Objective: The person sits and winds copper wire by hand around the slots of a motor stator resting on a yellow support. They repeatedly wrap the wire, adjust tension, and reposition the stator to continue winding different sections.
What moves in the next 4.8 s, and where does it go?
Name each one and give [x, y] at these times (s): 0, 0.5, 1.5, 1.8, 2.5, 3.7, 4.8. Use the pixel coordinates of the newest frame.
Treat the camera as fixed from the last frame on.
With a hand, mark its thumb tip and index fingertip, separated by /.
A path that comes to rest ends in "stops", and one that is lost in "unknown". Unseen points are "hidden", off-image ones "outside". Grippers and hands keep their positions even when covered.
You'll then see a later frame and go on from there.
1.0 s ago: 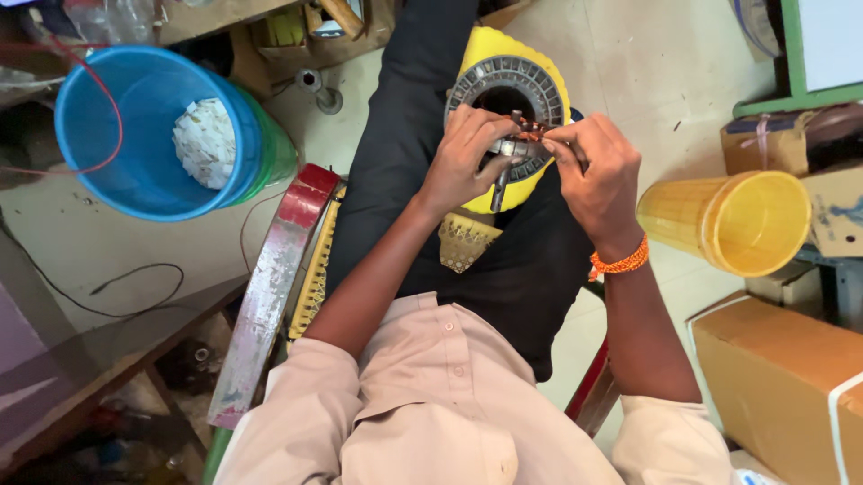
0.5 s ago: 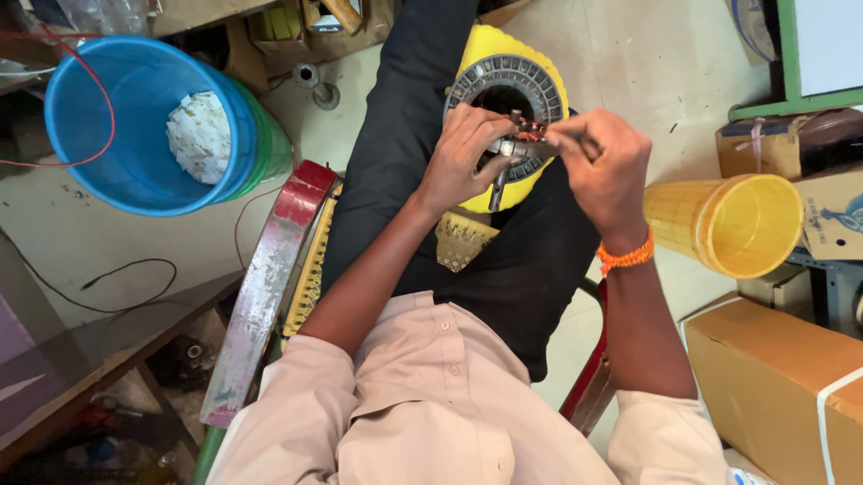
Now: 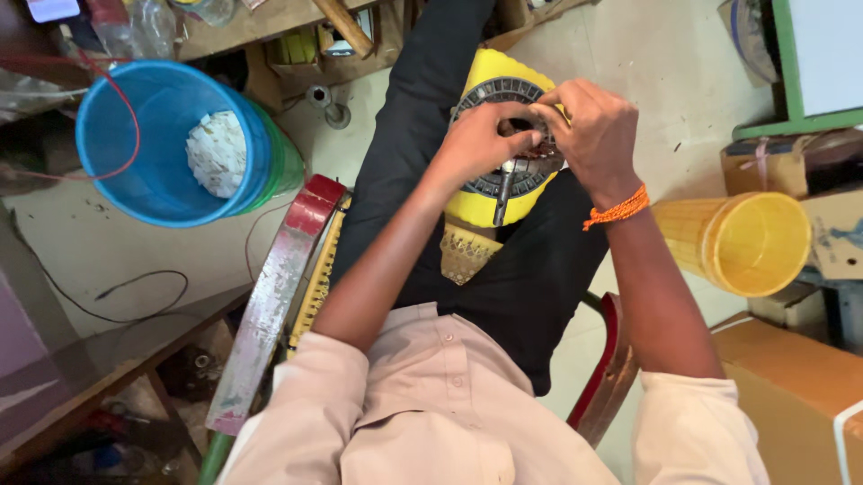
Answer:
thin copper wire: [537, 119] [524, 158] [537, 149] [538, 151] [540, 151] [515, 158] [524, 160]
left hand: [531, 141]/[528, 122] [515, 145]/[524, 137] [516, 175]/[513, 145] [515, 178]/[515, 147] [518, 177]/[512, 146] [509, 145]/[519, 138] [510, 142]/[522, 136]
right hand: [535, 105]/[550, 102] [511, 182]/[522, 176] [548, 141]/[558, 139] [554, 151]/[563, 150] [557, 150]/[565, 151] [521, 166]/[530, 160] [503, 218]/[509, 216]

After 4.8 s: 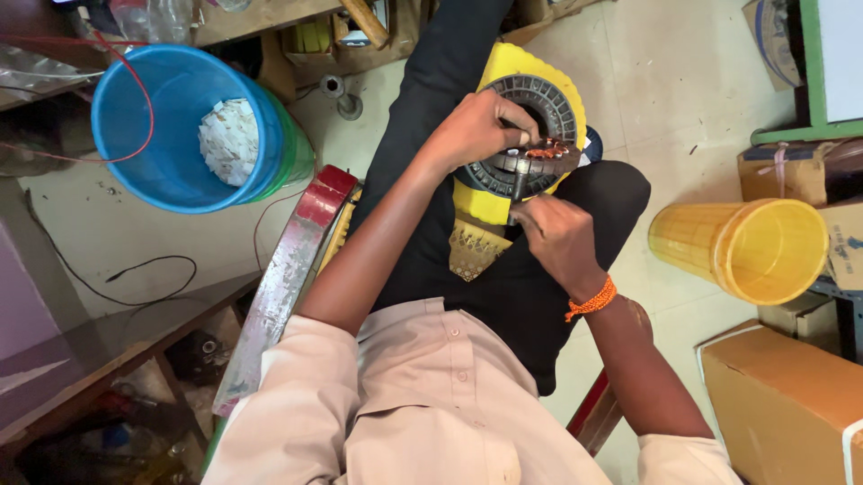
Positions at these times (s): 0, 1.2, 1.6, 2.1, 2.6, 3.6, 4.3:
thin copper wire: [537, 158] [552, 138] [537, 148] [541, 156] [558, 156] [540, 146] [544, 157]
left hand: [524, 139]/[536, 133] [531, 175]/[530, 133] [532, 140]/[541, 134] [532, 144]/[537, 135] [531, 177]/[532, 146] [533, 157]/[531, 133] [529, 147]/[543, 135]
right hand: [514, 215]/[520, 214] [562, 104]/[572, 102] [543, 131]/[553, 128] [519, 208]/[529, 206] [576, 187]/[582, 185] [538, 129]/[561, 122] [543, 177]/[555, 170]

